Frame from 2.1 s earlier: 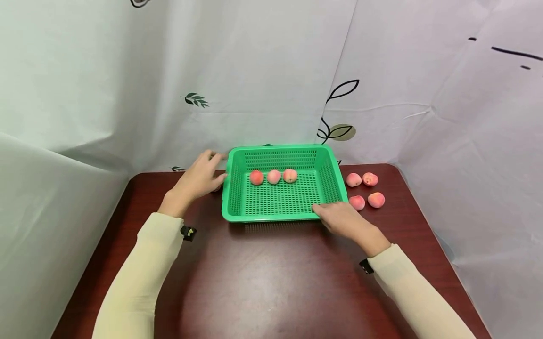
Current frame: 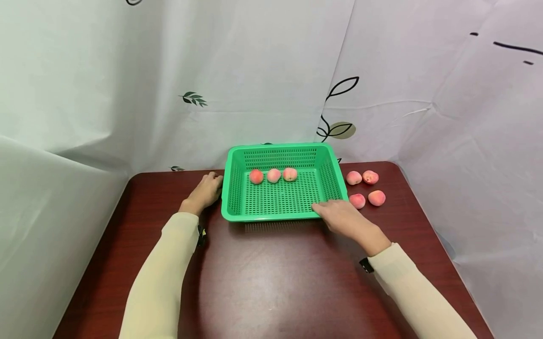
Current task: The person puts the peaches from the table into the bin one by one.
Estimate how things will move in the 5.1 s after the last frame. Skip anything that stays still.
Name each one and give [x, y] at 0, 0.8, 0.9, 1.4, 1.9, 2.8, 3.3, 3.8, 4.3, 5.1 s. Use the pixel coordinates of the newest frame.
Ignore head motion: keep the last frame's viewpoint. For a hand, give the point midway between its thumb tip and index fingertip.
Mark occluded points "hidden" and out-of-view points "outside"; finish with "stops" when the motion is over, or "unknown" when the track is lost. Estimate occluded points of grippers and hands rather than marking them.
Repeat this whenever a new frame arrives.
left hand: [217, 184] [210, 179] [210, 178] [218, 173] [232, 168] [271, 159] [287, 160] [300, 156] [308, 166] [313, 173]

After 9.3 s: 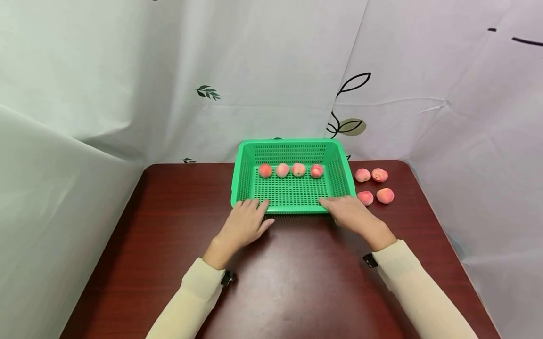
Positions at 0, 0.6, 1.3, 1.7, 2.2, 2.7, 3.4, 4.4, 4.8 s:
pink peach: [365, 198] [365, 198] [365, 198] [365, 198] [365, 198] hidden hidden [365, 187] [360, 178]
left hand: [266, 213] [254, 212] stops
right hand: [329, 211] [329, 210] [326, 211] [337, 206] [356, 199] [354, 201] [352, 200] [360, 189] [357, 179]

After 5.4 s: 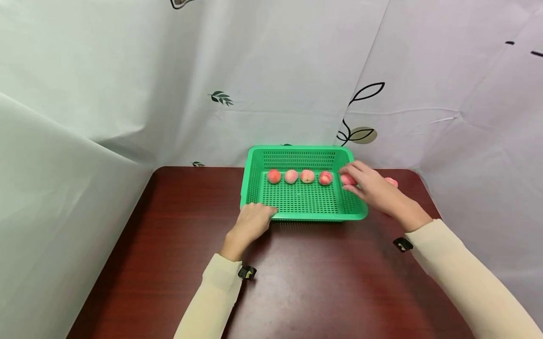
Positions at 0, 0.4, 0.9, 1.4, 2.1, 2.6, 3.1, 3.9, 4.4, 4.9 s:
pink peach: [348, 180] [326, 179] [303, 181] [288, 181] [275, 189] [273, 193] stops
right hand: [339, 182] [317, 181] [294, 186] [280, 189] [272, 195] [270, 198] [267, 199] [265, 203] [264, 195] [276, 188]

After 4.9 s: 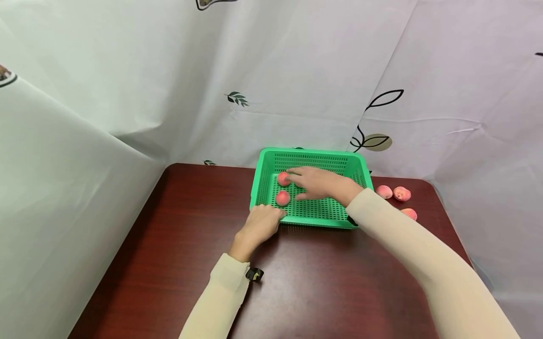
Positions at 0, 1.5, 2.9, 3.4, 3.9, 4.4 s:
right hand: [287, 191] [364, 192] [398, 218] [400, 217] [401, 217] [398, 210]

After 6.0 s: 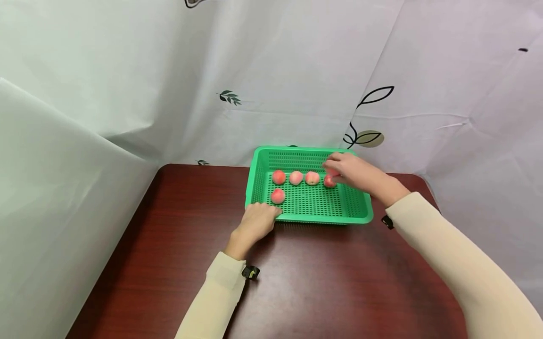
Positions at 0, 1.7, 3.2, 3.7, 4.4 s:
orange-pink peach: [333, 172] [298, 195] stops
right hand: [325, 176] [300, 196] [290, 196] [294, 185] [329, 172]

